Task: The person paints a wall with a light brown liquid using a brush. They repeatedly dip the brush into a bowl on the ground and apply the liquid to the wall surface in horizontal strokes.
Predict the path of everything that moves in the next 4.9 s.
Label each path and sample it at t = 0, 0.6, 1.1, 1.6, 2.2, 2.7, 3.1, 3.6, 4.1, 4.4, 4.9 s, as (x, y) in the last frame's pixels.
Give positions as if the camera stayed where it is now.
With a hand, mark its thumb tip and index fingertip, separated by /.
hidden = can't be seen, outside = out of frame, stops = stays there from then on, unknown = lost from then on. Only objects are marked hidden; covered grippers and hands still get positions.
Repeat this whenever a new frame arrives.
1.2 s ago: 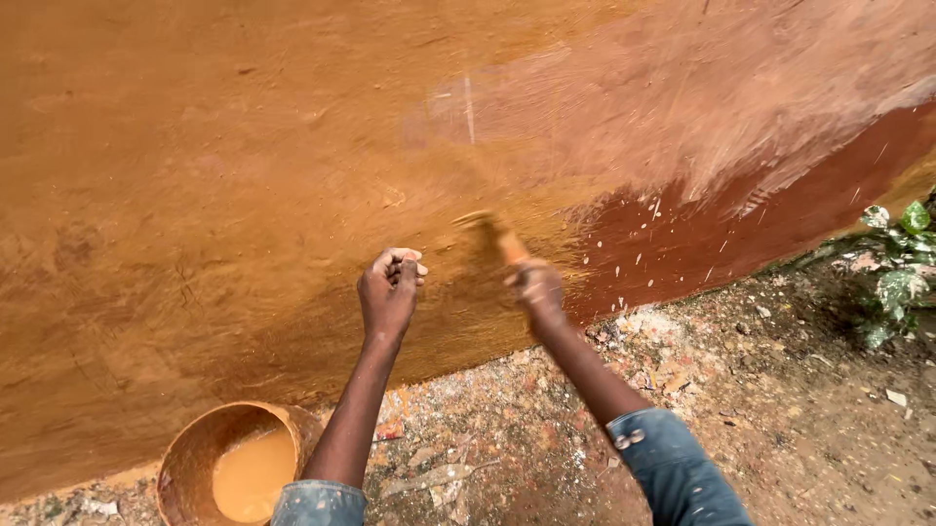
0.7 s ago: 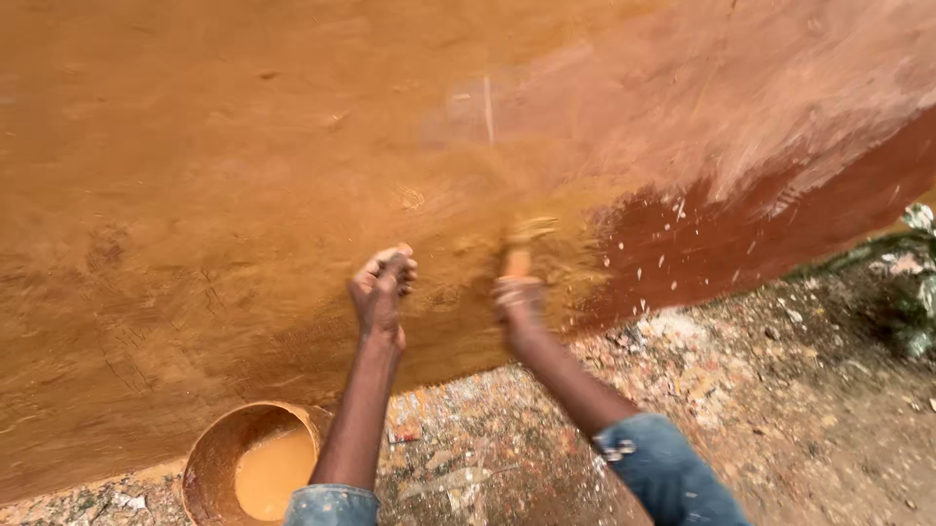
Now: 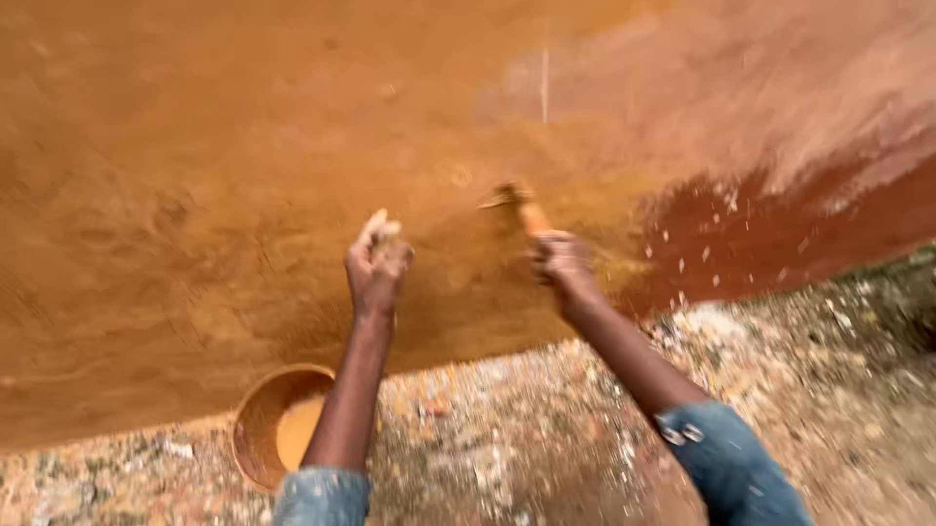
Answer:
paintbrush with orange handle: (528, 213) (584, 227) (434, 322) (545, 240) (579, 250) (410, 303) (551, 205) (488, 259) (462, 301) (638, 263) (539, 287)
left hand: (400, 235)/(380, 220) (381, 223)/(383, 227) (674, 218)/(674, 199) (461, 202)/(483, 211) (357, 202)/(338, 205) (444, 200)/(454, 201) (367, 227)/(386, 229) (409, 227)/(414, 226) (434, 233)/(437, 234) (449, 241)/(451, 243) (446, 246)/(449, 249)
right hand: (536, 238)/(535, 242) (590, 252)/(576, 259) (462, 331)/(456, 338) (567, 263)/(558, 267) (576, 274)/(574, 266) (464, 325)/(450, 330) (566, 238)/(563, 241) (504, 274)/(498, 289) (491, 307)/(477, 316) (653, 281)/(643, 287) (548, 308)/(545, 304)

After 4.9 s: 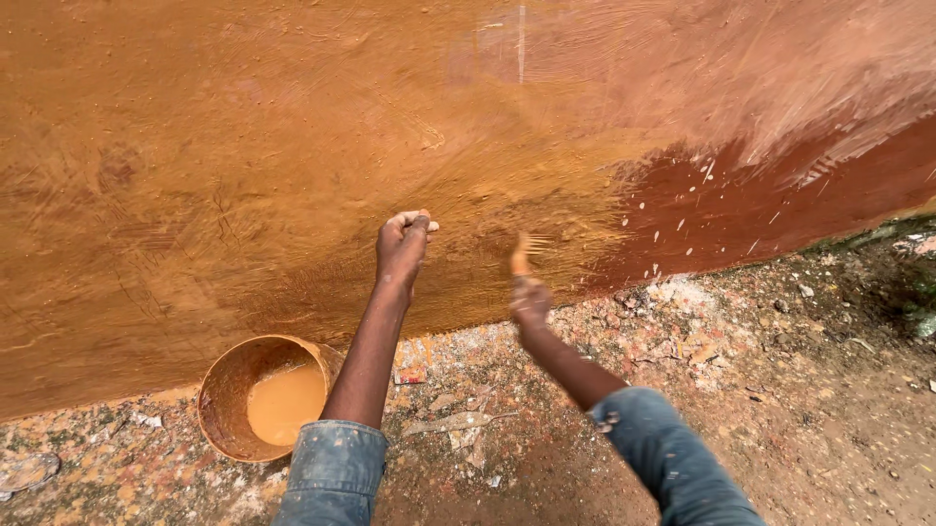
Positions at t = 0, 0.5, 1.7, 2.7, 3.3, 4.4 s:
paintbrush with orange handle: (521, 259) (412, 307) (486, 255) (298, 405) (302, 395) (538, 238)
left hand: (424, 214)/(427, 218) (411, 218)/(417, 224) (428, 239)/(428, 246) (197, 334)/(184, 340) (180, 328)/(167, 333) (344, 243)/(331, 241)
right hand: (529, 280)/(526, 276) (429, 317)/(428, 315) (493, 279)/(493, 280) (311, 403)/(323, 401) (322, 384)/(340, 394) (532, 261)/(523, 267)

